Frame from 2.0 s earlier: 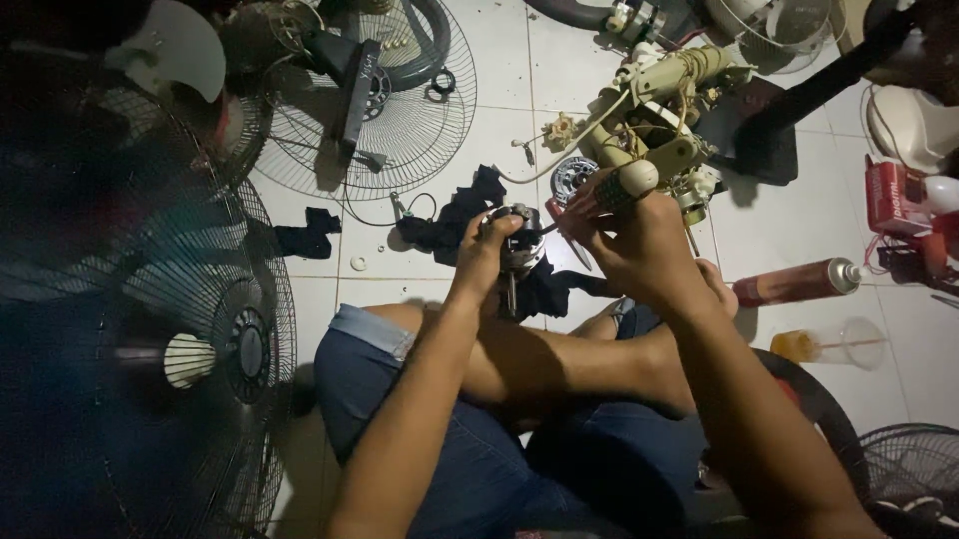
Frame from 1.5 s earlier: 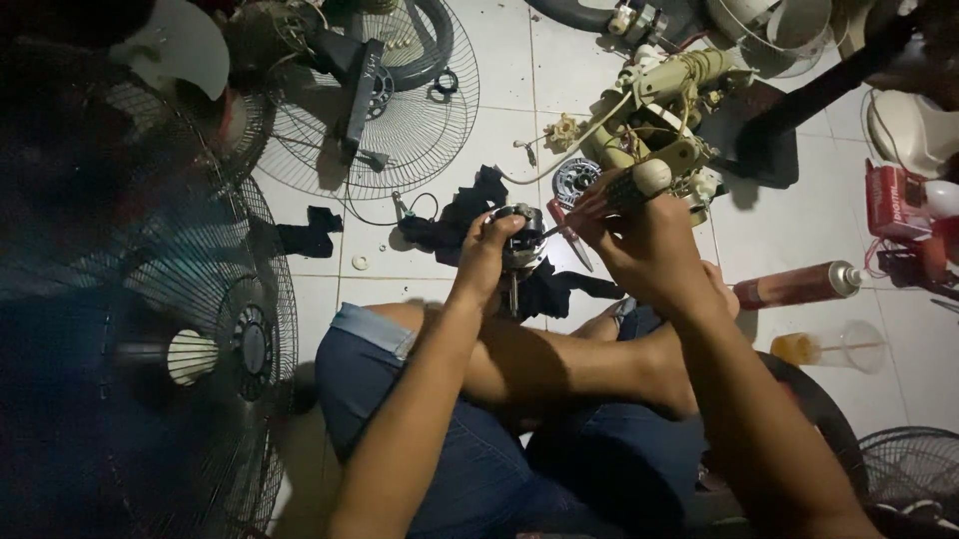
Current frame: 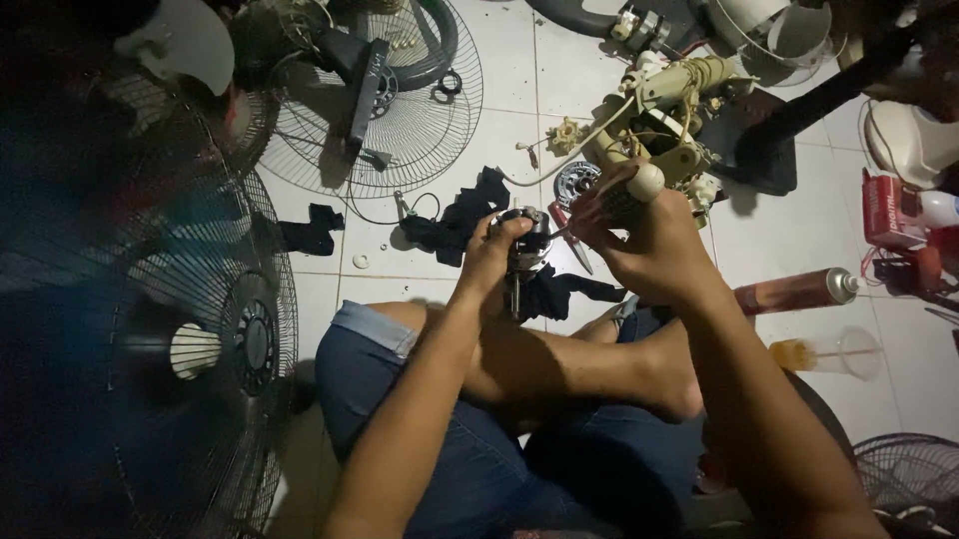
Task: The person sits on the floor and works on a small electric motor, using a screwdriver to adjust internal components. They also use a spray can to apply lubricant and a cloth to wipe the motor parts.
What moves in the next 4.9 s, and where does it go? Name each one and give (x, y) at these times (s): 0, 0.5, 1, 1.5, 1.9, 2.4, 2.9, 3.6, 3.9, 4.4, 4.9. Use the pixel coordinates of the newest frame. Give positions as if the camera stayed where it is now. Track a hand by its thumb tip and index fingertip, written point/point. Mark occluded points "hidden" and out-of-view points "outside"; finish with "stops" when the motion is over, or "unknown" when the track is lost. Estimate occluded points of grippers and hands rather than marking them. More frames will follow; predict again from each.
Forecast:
red-handled screwdriver: (598, 205) (601, 207) (600, 205) (600, 203) (588, 213) (574, 219) (576, 225) (581, 229) (580, 210) (572, 211) (570, 211)
left hand: (544, 223)/(527, 216) (541, 225)/(528, 220) (533, 226)/(518, 220) (545, 226)/(525, 217) (538, 225)/(521, 218) (521, 224)/(523, 226) (524, 228)/(525, 232) (524, 230)/(529, 230) (505, 210)/(506, 214) (514, 216)/(517, 219) (518, 216)/(511, 219)
right hand: (568, 224)/(587, 216) (581, 224)/(595, 218) (579, 226)/(593, 216) (577, 227)/(598, 206) (582, 230)/(589, 192) (596, 229)/(596, 170) (597, 230)/(585, 217) (570, 234)/(589, 182) (593, 222)/(599, 198) (622, 200)/(572, 211) (562, 182)/(589, 193)

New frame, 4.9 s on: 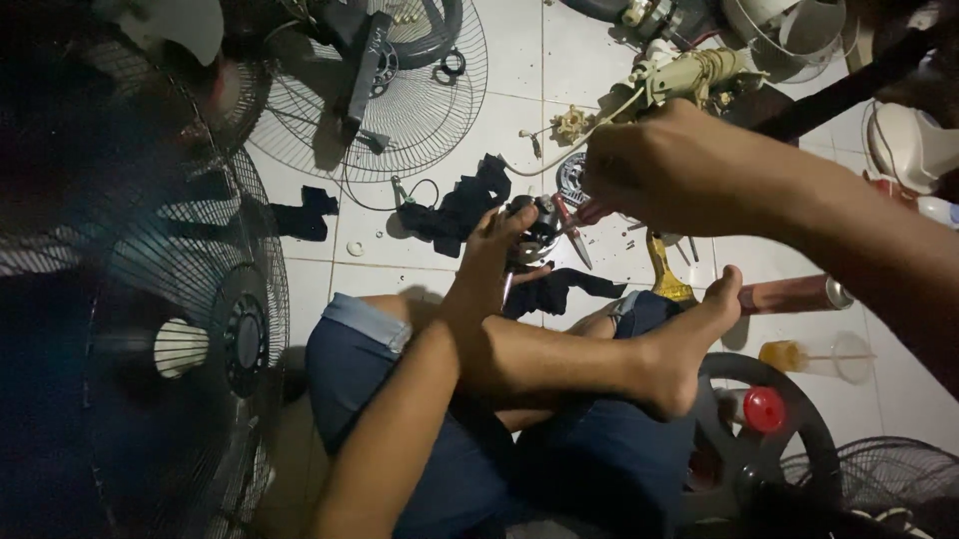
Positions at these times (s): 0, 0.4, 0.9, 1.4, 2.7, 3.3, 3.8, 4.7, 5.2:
small electric fan motor: (529, 231) (528, 231) (526, 232) (526, 234) (509, 225) (523, 234) stops
red-handled screwdriver: (590, 213) (588, 211) (595, 212) (604, 210) (597, 205) (590, 217) (598, 211) (604, 218) (612, 212)
left hand: (529, 212)/(520, 213) (529, 212)/(514, 203) (529, 215)/(525, 215) (527, 214)/(520, 210) (503, 203)/(483, 198) (530, 215)/(522, 213) (527, 212)/(510, 203) (512, 203)/(517, 208) (525, 207)/(525, 212)
right hand: (585, 182)/(612, 194) (586, 193)/(615, 194) (595, 204)/(610, 172) (617, 169)/(634, 174) (607, 204)/(621, 198) (576, 215)/(602, 206) (591, 202)/(600, 207) (599, 226)/(591, 173) (607, 218)/(630, 202)

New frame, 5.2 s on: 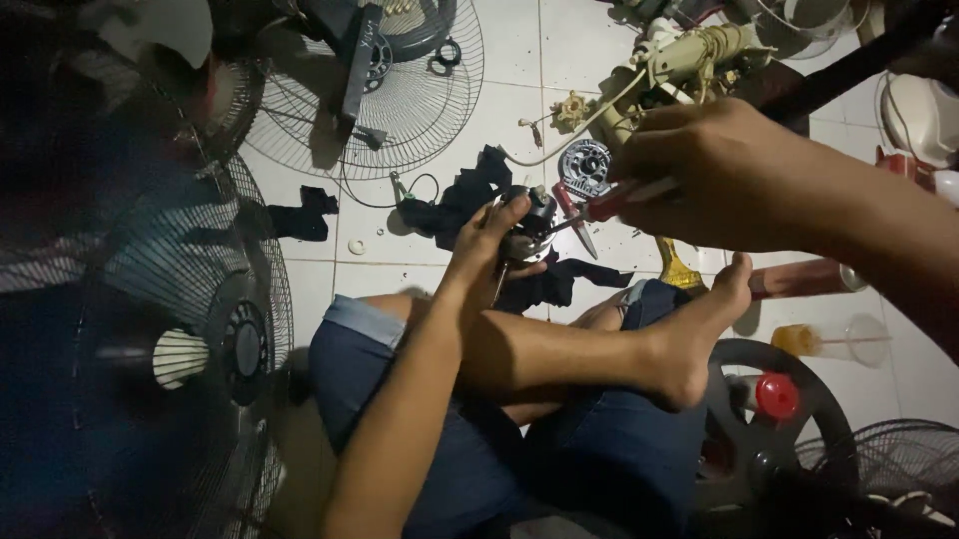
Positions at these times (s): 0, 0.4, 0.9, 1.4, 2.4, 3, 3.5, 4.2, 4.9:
red-handled screwdriver: (611, 204) (625, 208) (633, 272) (607, 234) (656, 226) (684, 242) (678, 249) (652, 248) (586, 253)
right hand: (606, 210)/(630, 193) (670, 214)/(649, 202) (613, 282)/(605, 263) (544, 239)/(568, 236) (642, 231)/(660, 188) (682, 224)/(710, 228) (712, 244)/(689, 223) (637, 257)/(630, 245) (558, 250)/(563, 239)

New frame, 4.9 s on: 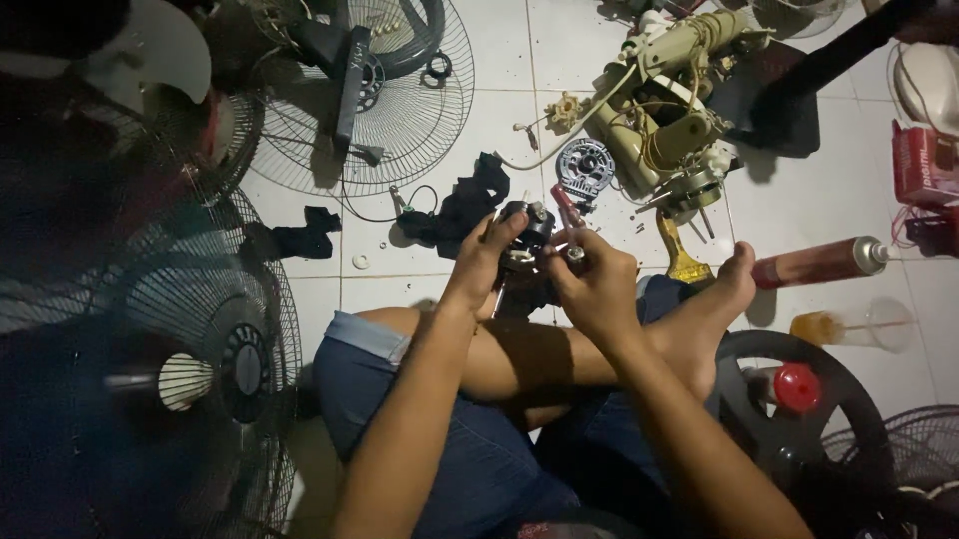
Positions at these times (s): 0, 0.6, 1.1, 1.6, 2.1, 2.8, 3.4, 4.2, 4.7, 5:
small electric fan motor: (523, 238) (542, 257) (546, 264) stops
red-handled screwdriver: (575, 258) (632, 253) (626, 247) (610, 254) (640, 244) (673, 288) (706, 256) (661, 251) stops
left hand: (525, 215)/(521, 214) (542, 262)/(553, 218) (552, 284)/(563, 220) (560, 287)/(566, 227) (560, 280)/(564, 228) (561, 273)/(565, 224) (547, 269)/(553, 228) stops
right hand: (548, 256)/(552, 245) (585, 246)/(589, 232) (579, 255)/(580, 237) (572, 258)/(577, 248) (601, 245)/(601, 222) (683, 252)/(653, 253) (706, 296)/(717, 240) (677, 284)/(674, 253) (667, 281)/(669, 252) (667, 282)/(670, 254)

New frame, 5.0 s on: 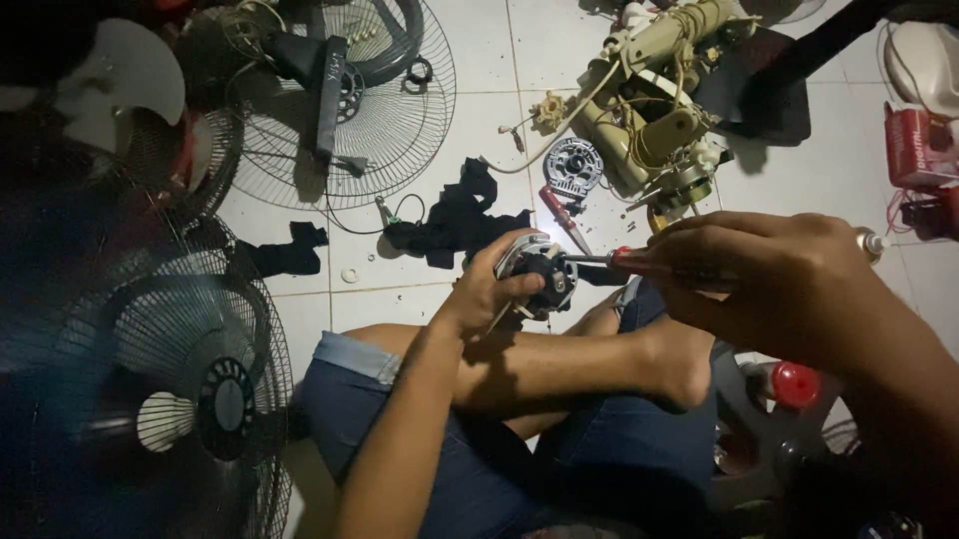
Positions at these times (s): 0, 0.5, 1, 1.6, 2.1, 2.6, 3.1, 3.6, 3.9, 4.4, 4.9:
small electric fan motor: (538, 274) (539, 273) (538, 274) (536, 273) (536, 261) (506, 249) (508, 257) stops
red-handled screwdriver: (641, 262) (624, 263) (611, 260) (600, 255) (608, 257) (627, 271) (645, 282) (662, 283) (655, 278) (648, 287) (645, 284)
left hand: (538, 281)/(543, 237) (544, 277)/(543, 240) (545, 277)/(544, 241) (540, 276)/(541, 238) (556, 285)/(532, 221) (550, 293)/(465, 210) (553, 300)/(475, 220) (547, 302)/(483, 228) (552, 302)/(482, 221) stops
right hand: (653, 293)/(654, 266) (644, 318)/(650, 254) (623, 308)/(605, 257) (647, 281)/(607, 250) (631, 318)/(613, 270) (681, 324)/(643, 285) (677, 325)/(678, 287) (687, 293)/(666, 281) (679, 298)/(687, 268) (684, 284)/(669, 320) (687, 282)/(653, 275)

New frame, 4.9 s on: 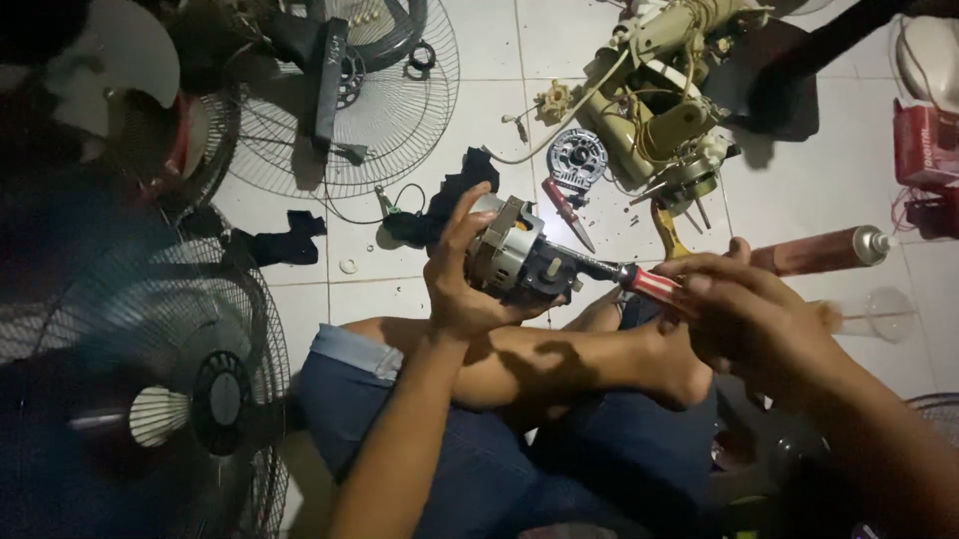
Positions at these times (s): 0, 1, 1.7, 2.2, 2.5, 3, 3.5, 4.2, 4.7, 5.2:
small electric fan motor: (515, 252) (523, 252) (460, 211) (407, 200) (409, 195) (415, 186) (431, 188) (471, 210) (469, 211) (470, 202)
red-handled screwdriver: (649, 283) (649, 279) (728, 167) (643, 196) (651, 206) (637, 205) (635, 198) (565, 216) (557, 228) (558, 225)
left hand: (557, 298)/(489, 217) (562, 299)/(504, 212) (416, 205)/(441, 184) (371, 200)/(401, 174) (375, 193)/(404, 166) (386, 189)/(400, 161) (398, 194)/(407, 174) (448, 244)/(449, 211) (446, 240)/(450, 203) (444, 222)/(449, 181)
right hand: (693, 282)/(657, 274) (665, 288)/(651, 276) (708, 187)/(708, 180) (621, 202)/(633, 213) (642, 217)/(652, 217) (587, 215)/(607, 229) (600, 214)/(608, 210) (499, 221)/(552, 221) (487, 229)/(532, 232) (490, 224)/(534, 224)

